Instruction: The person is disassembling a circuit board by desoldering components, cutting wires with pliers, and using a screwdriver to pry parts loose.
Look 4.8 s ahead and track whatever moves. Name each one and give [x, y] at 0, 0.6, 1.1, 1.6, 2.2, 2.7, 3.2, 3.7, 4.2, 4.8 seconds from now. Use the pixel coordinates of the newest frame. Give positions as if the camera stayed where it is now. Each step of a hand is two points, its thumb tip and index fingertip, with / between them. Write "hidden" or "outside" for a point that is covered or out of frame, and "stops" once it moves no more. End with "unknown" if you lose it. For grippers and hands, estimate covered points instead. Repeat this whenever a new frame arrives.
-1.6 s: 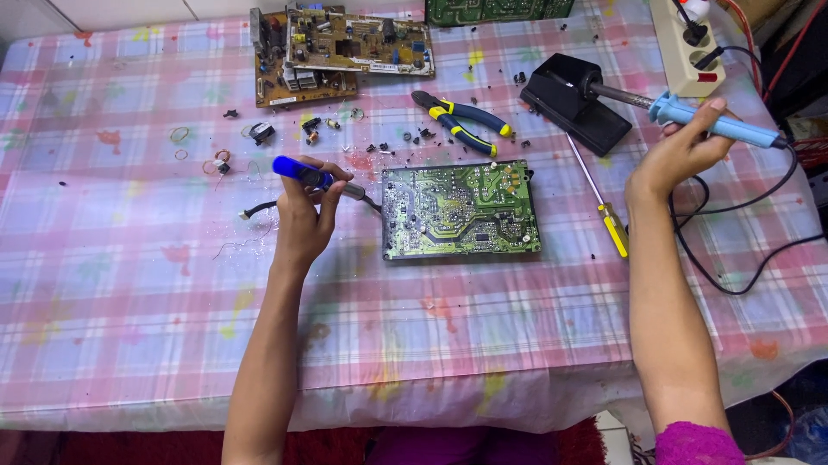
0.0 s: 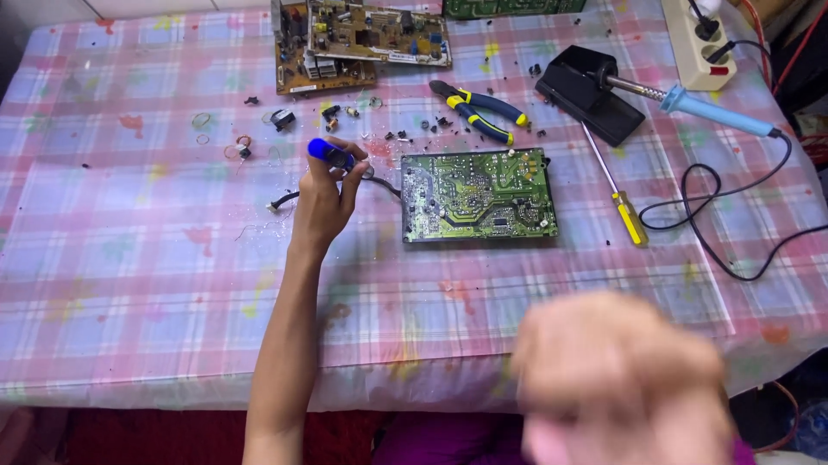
blue and yellow cutting pliers: [472, 106] [472, 106] [472, 106] [472, 106] [472, 106] [467, 106] [473, 91] [537, 22] [506, 68] [437, 157]
left hand: [361, 166]/[345, 150] [356, 163]/[357, 150] [336, 154]/[348, 157] [336, 157]/[353, 162] [337, 159]/[359, 165] [348, 157]/[348, 147] [351, 163]/[356, 153] [358, 165]/[360, 152] [360, 168]/[359, 153] [372, 169]/[357, 152]
right hand: [606, 435]/[553, 414] [636, 239]/[638, 218] [533, 186]/[536, 165] [538, 181]/[546, 171] [556, 178]/[564, 165] [497, 123]/[501, 114] [464, 109]/[483, 109] [549, 56]/[550, 50] [526, 69]/[507, 78] [464, 179]/[455, 160]

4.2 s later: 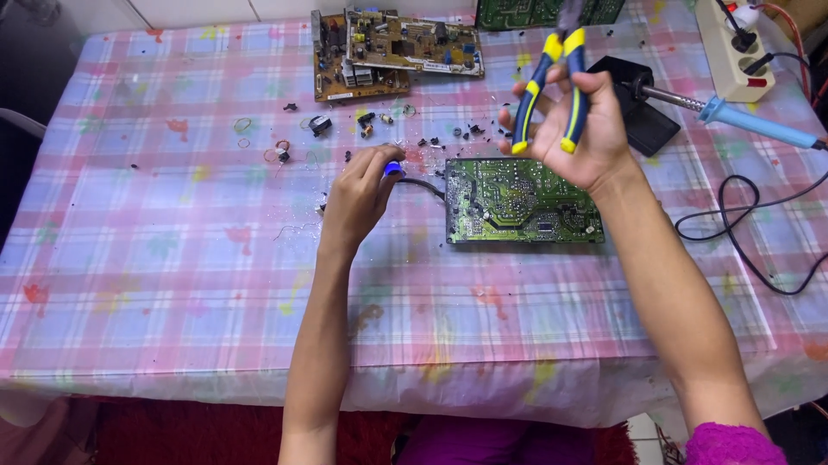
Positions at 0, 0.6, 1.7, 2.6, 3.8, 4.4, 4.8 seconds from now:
blue and silver desoldering pump: [389, 165] [393, 162] [343, 198] [341, 205] [317, 218] [340, 207] [340, 207]
blue and yellow cutting pliers: [556, 75] [477, 161] [541, 129] [568, 128] [558, 136] [548, 142] [550, 140]
left hand: [401, 170]/[400, 156] [413, 171]/[401, 155] [350, 214]/[364, 213] [357, 205]/[356, 202] [351, 205]/[350, 199] [425, 201]/[421, 207] [429, 180]/[417, 177]
right hand: [573, 76]/[553, 84] [502, 184]/[491, 165] [532, 167]/[538, 150] [554, 169]/[552, 142] [545, 173]/[547, 152] [536, 179]/[543, 160] [537, 179]/[543, 161]

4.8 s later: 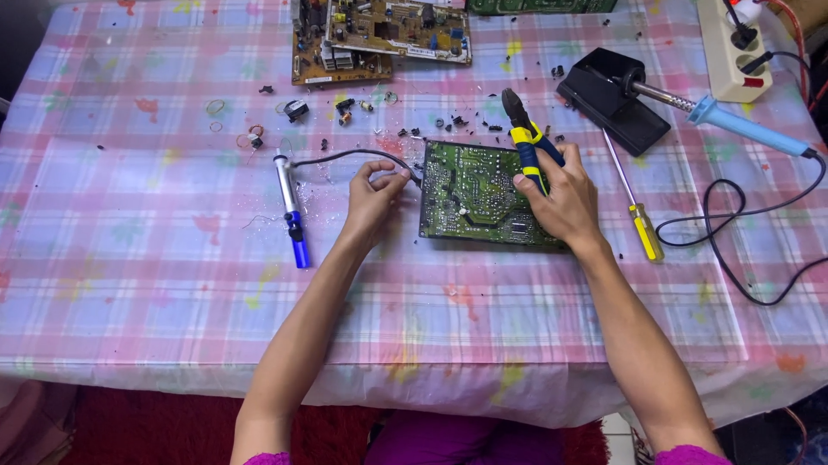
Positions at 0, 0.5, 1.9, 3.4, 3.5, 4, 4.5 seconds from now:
green and brown circuit board with cable: [492, 194] [483, 148] [461, 120] [461, 124] [459, 118] [460, 121] [461, 128]
blue and yellow cutting pliers: [528, 138] [550, 130] [541, 136] stops
left hand: [406, 174]/[395, 169] [442, 72]/[448, 59] [466, 28]/[481, 32] [467, 18]/[486, 24] [468, 16]/[486, 22] [472, 26]/[486, 29] [469, 59]/[486, 51]
right hand: [516, 178]/[524, 158] [532, 170]/[533, 130] [527, 175]/[531, 161] [537, 179]/[545, 151] [539, 181]/[549, 150] [531, 187]/[538, 148] [527, 192]/[547, 153]

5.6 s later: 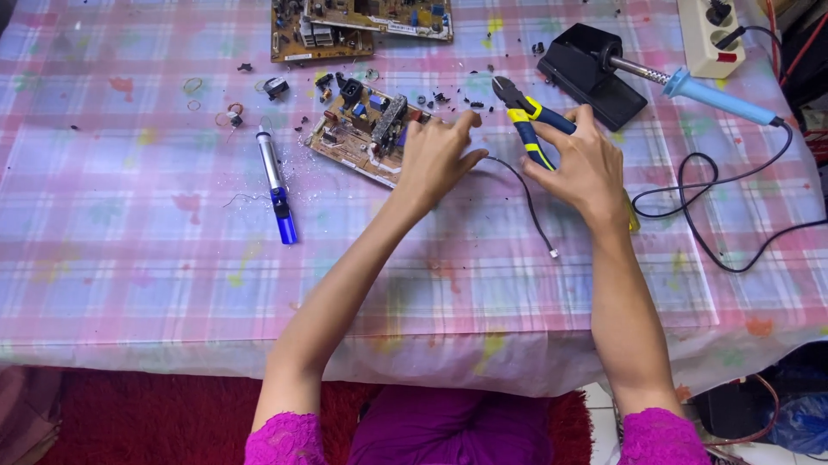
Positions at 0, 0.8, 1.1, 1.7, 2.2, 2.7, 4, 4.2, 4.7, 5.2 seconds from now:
green and brown circuit board with cable: [380, 136] [387, 139] [387, 141] [394, 147] [403, 153] [402, 153] [401, 154] [397, 155] [395, 153] [368, 142]
blue and yellow cutting pliers: [525, 115] [498, 139] [496, 139] [496, 139] [501, 143] [520, 135] [525, 101] [516, 98] [521, 104] [521, 104]
yellow-handled screwdriver: [629, 211] [629, 211] [629, 211] [629, 211] [629, 211] [629, 211] [629, 211] [629, 211] [603, 159] [613, 147]
left hand: [475, 155]/[475, 127] [294, 137]/[285, 126] [290, 141]/[291, 132] [303, 137]/[297, 137] [312, 150]/[307, 150] [415, 198]/[416, 190] [444, 209]/[449, 207] [438, 208]/[442, 211] [449, 219]/[443, 198] [389, 204]/[389, 190]
right hand: [521, 163]/[530, 132] [494, 185]/[501, 152] [493, 183]/[499, 153] [494, 180]/[500, 153] [498, 177]/[503, 158] [538, 172]/[523, 151] [520, 126]/[544, 92] [509, 126]/[535, 88] [589, 164]/[603, 156] [610, 158]/[606, 141]

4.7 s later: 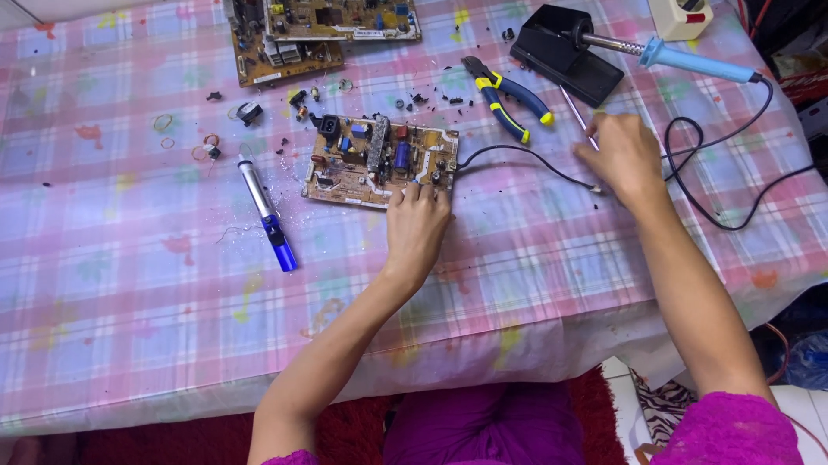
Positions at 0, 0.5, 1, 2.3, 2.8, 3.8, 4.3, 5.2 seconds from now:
green and brown circuit board with cable: [380, 161] [352, 155] [351, 163] [378, 148] [384, 145] [382, 144] [370, 136] [368, 131]
yellow-handled screwdriver: [591, 139] [603, 130] [478, 180] [491, 188] [498, 174] [501, 184] [484, 183] [480, 201]
left hand: [445, 220]/[437, 201] [383, 215]/[381, 200] [330, 215]/[326, 176] [376, 225]/[357, 167] [375, 225]/[362, 175] [379, 218]/[361, 168] [393, 202]/[355, 154] [397, 200]/[357, 153]
right hand: [575, 144]/[589, 134] [598, 138]/[592, 121] [489, 185]/[474, 179] [512, 194]/[490, 196] [514, 178]/[494, 183] [510, 194]/[486, 186] [507, 202]/[484, 189] [494, 214]/[470, 197]

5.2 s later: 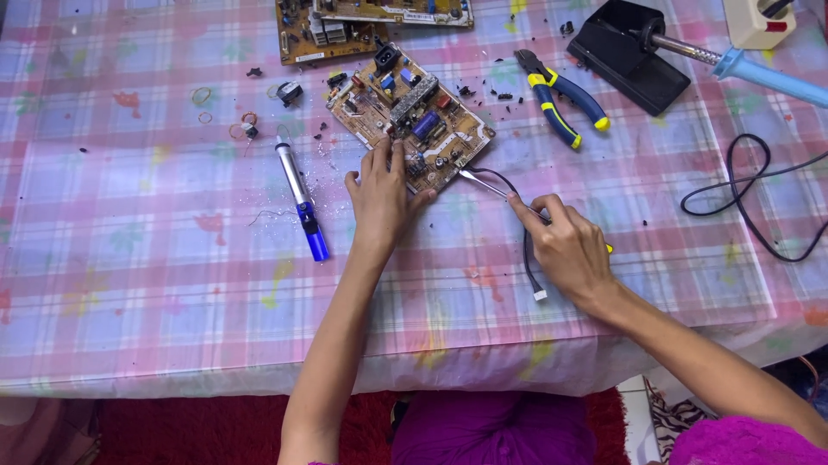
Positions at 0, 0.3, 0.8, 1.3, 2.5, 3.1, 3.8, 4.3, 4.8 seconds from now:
yellow-handled screwdriver: [533, 211] [523, 206] [557, 157] [554, 146] [546, 176] [557, 173] [549, 182] stops
left hand: [435, 196]/[398, 144] [434, 194]/[398, 143] [429, 198]/[400, 141] [426, 195]/[408, 148] [428, 194]/[411, 161] stops
right hand: [538, 221]/[513, 201] [530, 217]/[512, 201] [566, 164]/[536, 165] [557, 152]/[528, 157] [548, 180]/[525, 179] [555, 186]/[532, 175] [542, 190]/[525, 186] [549, 190]/[527, 181] [542, 193]/[524, 181]

